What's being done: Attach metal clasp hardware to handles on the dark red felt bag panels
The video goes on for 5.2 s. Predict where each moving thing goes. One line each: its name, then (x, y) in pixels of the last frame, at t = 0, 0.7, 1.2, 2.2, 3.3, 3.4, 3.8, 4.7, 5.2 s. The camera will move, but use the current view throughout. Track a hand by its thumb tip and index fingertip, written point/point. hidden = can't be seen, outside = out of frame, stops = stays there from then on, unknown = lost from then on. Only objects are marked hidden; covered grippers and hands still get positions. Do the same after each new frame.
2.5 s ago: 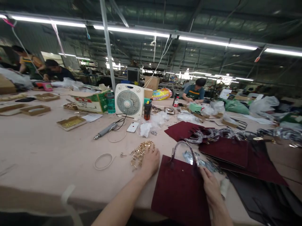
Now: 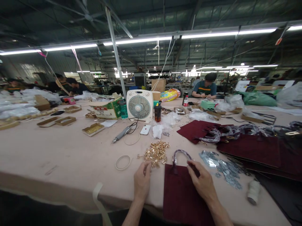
dark red felt bag panel with handle: (186, 196) (192, 194) stops
left hand: (149, 164)/(150, 163) (183, 170)/(183, 170) (179, 171)/(179, 169) (179, 173)/(181, 168) (181, 172)/(181, 169) (182, 172)/(182, 168) (184, 175)/(186, 171) (178, 167)/(180, 175) (178, 169)/(181, 180)
right hand: (189, 167)/(187, 162) (183, 172)/(183, 168) (183, 172)/(181, 169) (182, 173)/(182, 173) (185, 172)/(183, 173) (185, 171)/(182, 171) (187, 171)/(185, 175) (181, 175)/(179, 169) (181, 174)/(179, 171)

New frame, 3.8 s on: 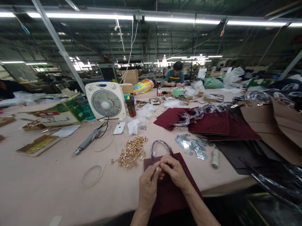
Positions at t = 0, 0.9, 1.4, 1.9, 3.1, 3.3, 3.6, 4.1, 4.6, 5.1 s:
thin white tape roll: (92, 176) (92, 176) (92, 176) (92, 176) (91, 180) (97, 182) (125, 179) (137, 182) (137, 182) (135, 183)
gold metal clasp: (158, 168) (155, 166) (157, 167) (158, 167) (151, 176) (150, 175) (151, 172) stops
left hand: (160, 170)/(162, 164) (154, 162)/(157, 169) (155, 164)/(158, 174) (156, 165)/(159, 175) (96, 186)/(95, 184) (101, 189)/(101, 190) (125, 194)/(128, 190) (138, 196)/(141, 194) (146, 186)/(155, 174) (147, 183)/(152, 185)
right hand: (162, 164)/(162, 168) (157, 170)/(155, 164) (158, 168)/(155, 166) (160, 165)/(159, 169) (155, 175)/(149, 176) (154, 180)/(149, 178) (153, 180)/(150, 180) (151, 184)/(149, 185) stops

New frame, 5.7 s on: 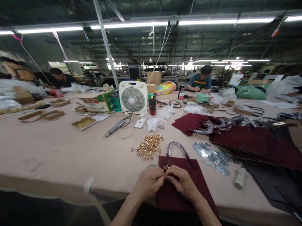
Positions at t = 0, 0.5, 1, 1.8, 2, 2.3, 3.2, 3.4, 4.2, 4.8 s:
thin white tape roll: (151, 171) (132, 165) (116, 161) stops
gold metal clasp: (166, 168) (166, 168) (166, 168) (170, 168) (174, 162) (176, 161) (174, 160) stops
left hand: (162, 177)/(165, 183) (145, 158)/(148, 160) (126, 157)/(127, 147) (169, 168)/(176, 168) (173, 163)/(175, 160) (176, 162)/(175, 159) stops
right hand: (167, 176)/(166, 179) (180, 162)/(179, 162) (180, 159)/(178, 158) (180, 160)/(179, 159) (181, 160)/(180, 157) (180, 161)/(179, 162) (178, 162)/(176, 163) (177, 161)/(176, 163) (177, 163)/(173, 159) (177, 162)/(173, 158)

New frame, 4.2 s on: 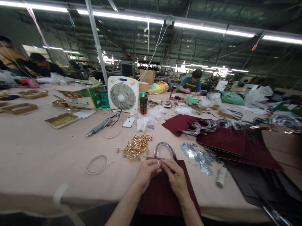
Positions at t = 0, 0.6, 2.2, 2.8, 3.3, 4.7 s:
gold metal clasp: (160, 163) (161, 162) (174, 163) (176, 162) (174, 165) (169, 166)
left hand: (163, 164)/(161, 163) (163, 164)/(161, 161) (156, 162)/(151, 153) (155, 166)/(162, 168) (154, 171)/(164, 169) unknown
right hand: (164, 166)/(160, 162) (164, 164)/(160, 161) (178, 160)/(175, 155) (178, 164)/(175, 157) (177, 168)/(174, 162) (172, 168)/(167, 160)

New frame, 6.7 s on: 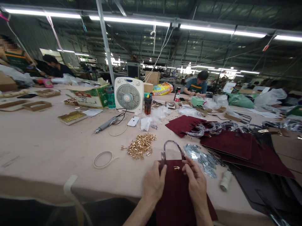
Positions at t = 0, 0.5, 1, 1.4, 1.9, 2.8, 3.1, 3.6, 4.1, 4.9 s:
dark red felt bag panel with handle: (181, 191) (181, 187) (181, 191) (181, 200) (174, 186) (174, 182) (174, 182) (174, 183) (176, 185) (175, 185)
gold metal clasp: (176, 168) (174, 168) (172, 169) (170, 169) (172, 163) (172, 163) (172, 163) (173, 164) (171, 165) hidden
gold metal clasp: hidden hidden hidden (154, 138) (177, 142) (163, 165) (162, 165) (161, 165) (159, 165) (157, 165)
left hand: (165, 166)/(162, 170) (161, 175)/(163, 171) (161, 174)/(163, 171) (161, 172)/(164, 171) (155, 161)/(154, 155) (154, 161)/(160, 165) (155, 161)/(160, 166) (156, 161)/(162, 162) (155, 163)/(158, 159) (155, 166)/(155, 155)
right hand: (188, 166)/(187, 157) (150, 154)/(146, 156) (148, 155)/(147, 155) (156, 141)/(156, 139) (179, 142)/(178, 138) (163, 170)/(163, 164) (162, 168)/(163, 162) (160, 168)/(161, 163) (158, 168)/(156, 163) (148, 148)/(147, 148)

